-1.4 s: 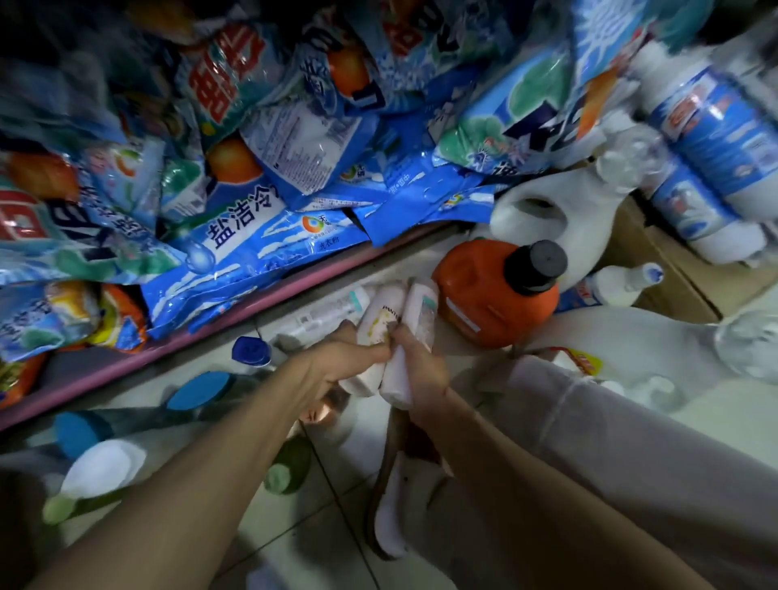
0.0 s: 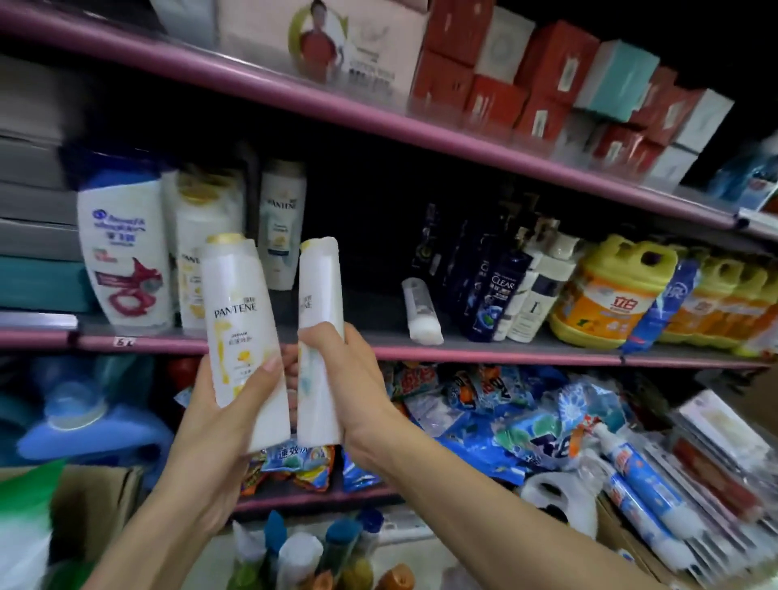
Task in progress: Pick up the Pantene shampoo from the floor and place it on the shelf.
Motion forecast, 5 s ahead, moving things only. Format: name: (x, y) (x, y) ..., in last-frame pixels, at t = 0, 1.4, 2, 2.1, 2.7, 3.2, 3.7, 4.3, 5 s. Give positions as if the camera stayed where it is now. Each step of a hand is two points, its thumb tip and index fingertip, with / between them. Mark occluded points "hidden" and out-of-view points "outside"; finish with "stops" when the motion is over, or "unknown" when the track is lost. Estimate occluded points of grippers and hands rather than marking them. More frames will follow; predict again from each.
white Pantene bottle with yellow label: (244, 343) (261, 350) (284, 343) (286, 332) (282, 253) (263, 262) (265, 267) (272, 267) (272, 267)
white Pantene bottle with teal label: (319, 341) (389, 276) (392, 264) stops
left hand: (275, 362)/(266, 330) (299, 384)/(272, 352) (322, 381)/(298, 346) (327, 372)/(306, 340) (304, 311)/(262, 282) (273, 335)/(224, 304) (281, 322)/(233, 296) (279, 314)/(258, 290) (405, 290)/(363, 261)
right hand: (297, 339)/(298, 338) (385, 256)/(417, 230) (294, 240)/(274, 261) (281, 251)/(268, 262) (265, 239)/(276, 217) (255, 241)/(261, 224) (255, 297)/(256, 273) (278, 284)/(293, 251) (369, 233)/(382, 216)

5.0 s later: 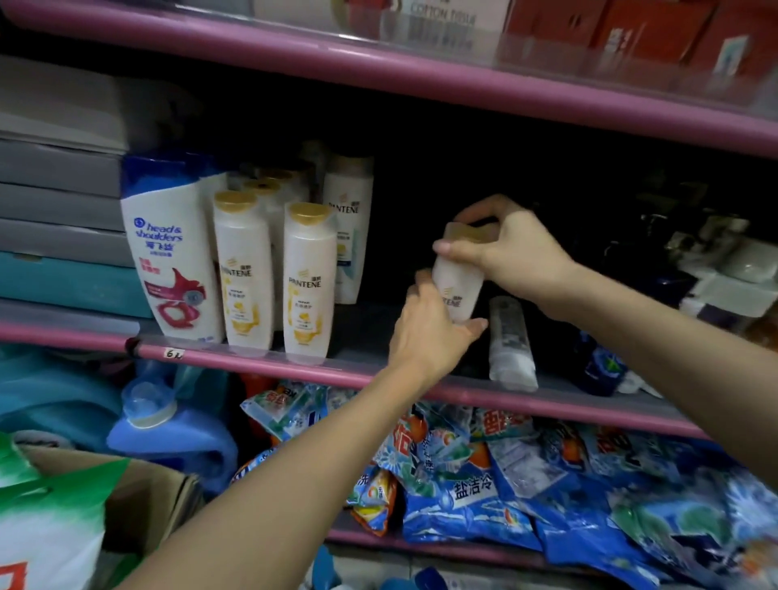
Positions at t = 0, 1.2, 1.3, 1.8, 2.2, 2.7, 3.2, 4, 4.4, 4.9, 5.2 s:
white Pantene bottle with teal label: (457, 280) (356, 268) (349, 261) (336, 223) (336, 225) (334, 223) (326, 203) stops
white Pantene bottle with blue label: (348, 228) (348, 228) (348, 228) (348, 228) (348, 228) (348, 228) (348, 228) (345, 187) stops
left hand: (484, 317)/(432, 276) (292, 243)/(322, 191) (295, 244)/(325, 192) (300, 246)/(326, 193) (301, 246)/(326, 192) (301, 248)/(326, 193) (324, 289)/(300, 225) (329, 375)/(267, 310) stops
right hand: (433, 241)/(456, 219) (333, 322)/(350, 294) (326, 323)/(338, 293) (321, 315)/(325, 299) (321, 318)/(321, 303) (322, 322)/(320, 298) (365, 284)/(389, 268) (331, 286)/(343, 260) (330, 302)/(339, 268) (331, 313)/(339, 274) (331, 317)/(342, 280)

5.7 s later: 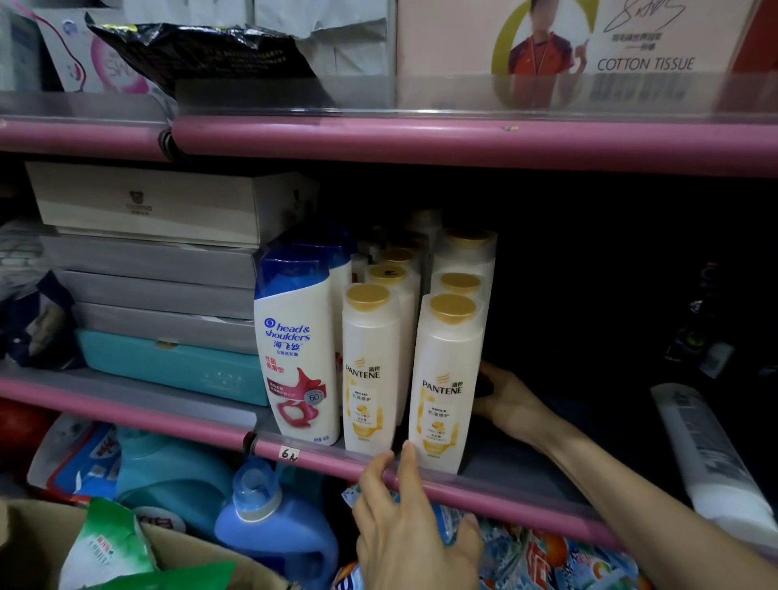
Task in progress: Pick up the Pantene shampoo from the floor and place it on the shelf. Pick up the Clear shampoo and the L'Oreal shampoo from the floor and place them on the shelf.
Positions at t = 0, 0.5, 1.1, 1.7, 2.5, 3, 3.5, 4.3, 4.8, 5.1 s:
white and green Clear bottle: hidden outside outside outside outside outside outside outside outside (718, 383)
left hand: (469, 495)/(399, 412) (433, 532)/(416, 479) outside outside outside outside outside outside outside outside
right hand: (446, 406)/(449, 357) (545, 432)/(533, 393) outside outside outside outside outside outside outside outside

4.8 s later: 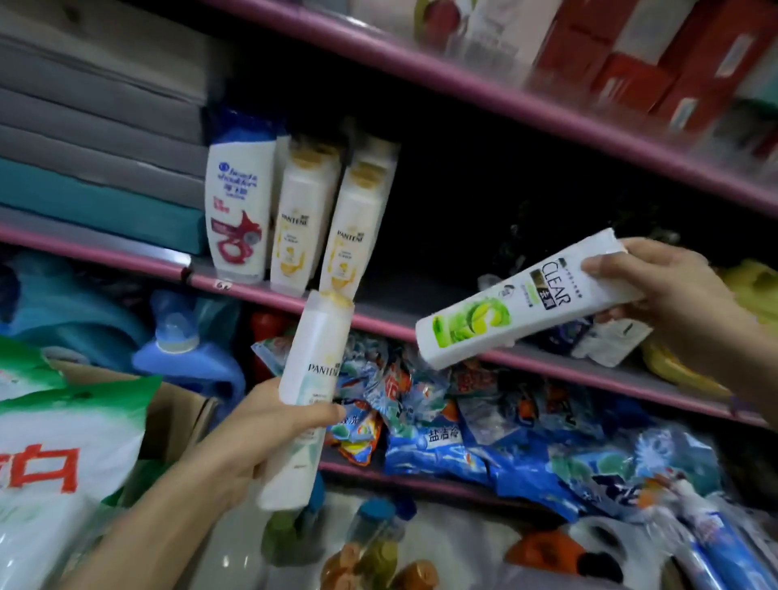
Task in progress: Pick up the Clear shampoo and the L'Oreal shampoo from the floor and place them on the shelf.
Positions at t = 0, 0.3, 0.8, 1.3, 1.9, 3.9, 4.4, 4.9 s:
white Pantene bottle with teal label: (308, 399) (315, 383) (296, 321) (322, 296) (301, 239) hidden hidden (248, 178)
white and green Clear bottle: (525, 300) (499, 246) (490, 259) (496, 249) stops
left hand: (350, 421)/(334, 400) (365, 394)/(347, 386) (321, 290)/(340, 317) (308, 271)/(361, 305) (318, 228)/(329, 230) unknown
right hand: (583, 267)/(579, 261) (523, 212)/(539, 211) (500, 205)/(525, 194) (339, 292)/(336, 297) (387, 239)/(396, 226) unknown

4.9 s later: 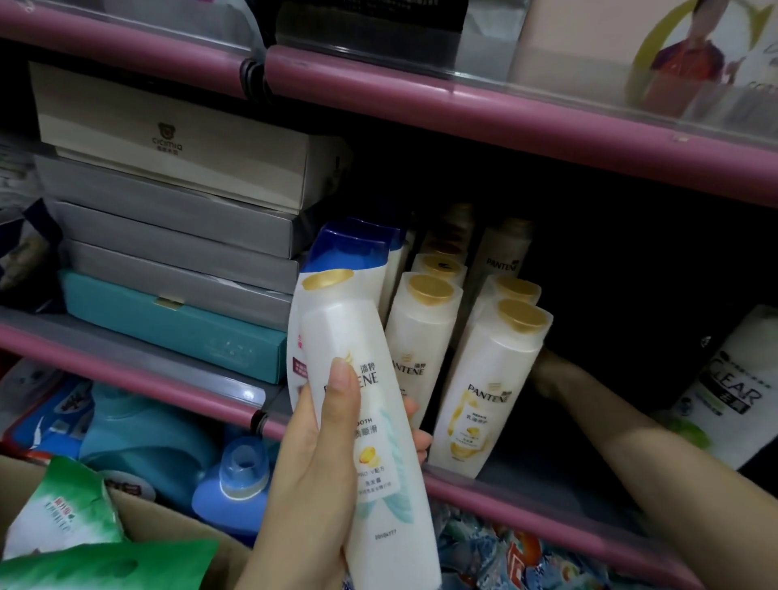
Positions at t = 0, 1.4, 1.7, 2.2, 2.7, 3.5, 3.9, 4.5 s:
white Pantene bottle with teal label: (367, 432) (622, 411) (564, 355) (536, 294) (517, 270) (521, 276) hidden hidden
left hand: (348, 377)/(389, 367) (493, 466)/(416, 422) (510, 473)/(441, 431) (505, 481)/(445, 436) (504, 483)/(445, 436) (491, 477)/(445, 430) outside outside
right hand: (483, 340)/(482, 335) (541, 431)/(564, 397) (505, 393)/(512, 362) (473, 385)/(485, 355) (467, 388)/(465, 361) (502, 396)/(516, 371) (613, 572)/(612, 551) outside

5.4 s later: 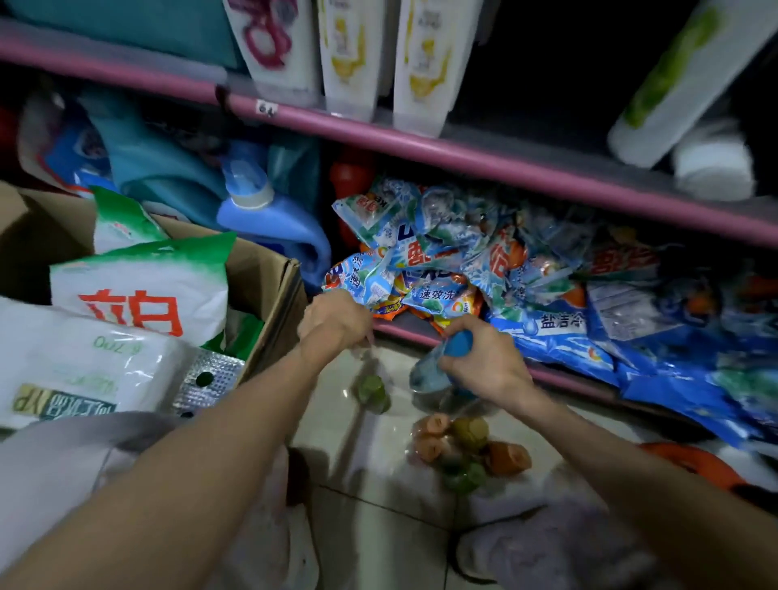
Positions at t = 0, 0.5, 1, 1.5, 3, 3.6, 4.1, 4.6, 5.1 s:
light blue shampoo bottle with blue cap: (440, 366) (694, 148) (620, 121) (631, 102) (580, 22) stops
white Pantene tube with gold cap: (363, 347) (396, 275) (474, 130) hidden outside outside outside outside outside
left hand: (357, 312)/(351, 316) (349, 141)/(356, 178) outside/(416, 33) outside (570, 134)/(539, 167) (470, 60)/outside (478, 125)/(408, 47) (480, 143)/(420, 70) (476, 145)/(416, 72)
right hand: (440, 356)/(443, 331) outside (629, 154)/(687, 125) (571, 243)/(622, 112) (588, 69)/(602, 46) outside (480, 10)/outside (471, 10)/outside (472, 11)/outside

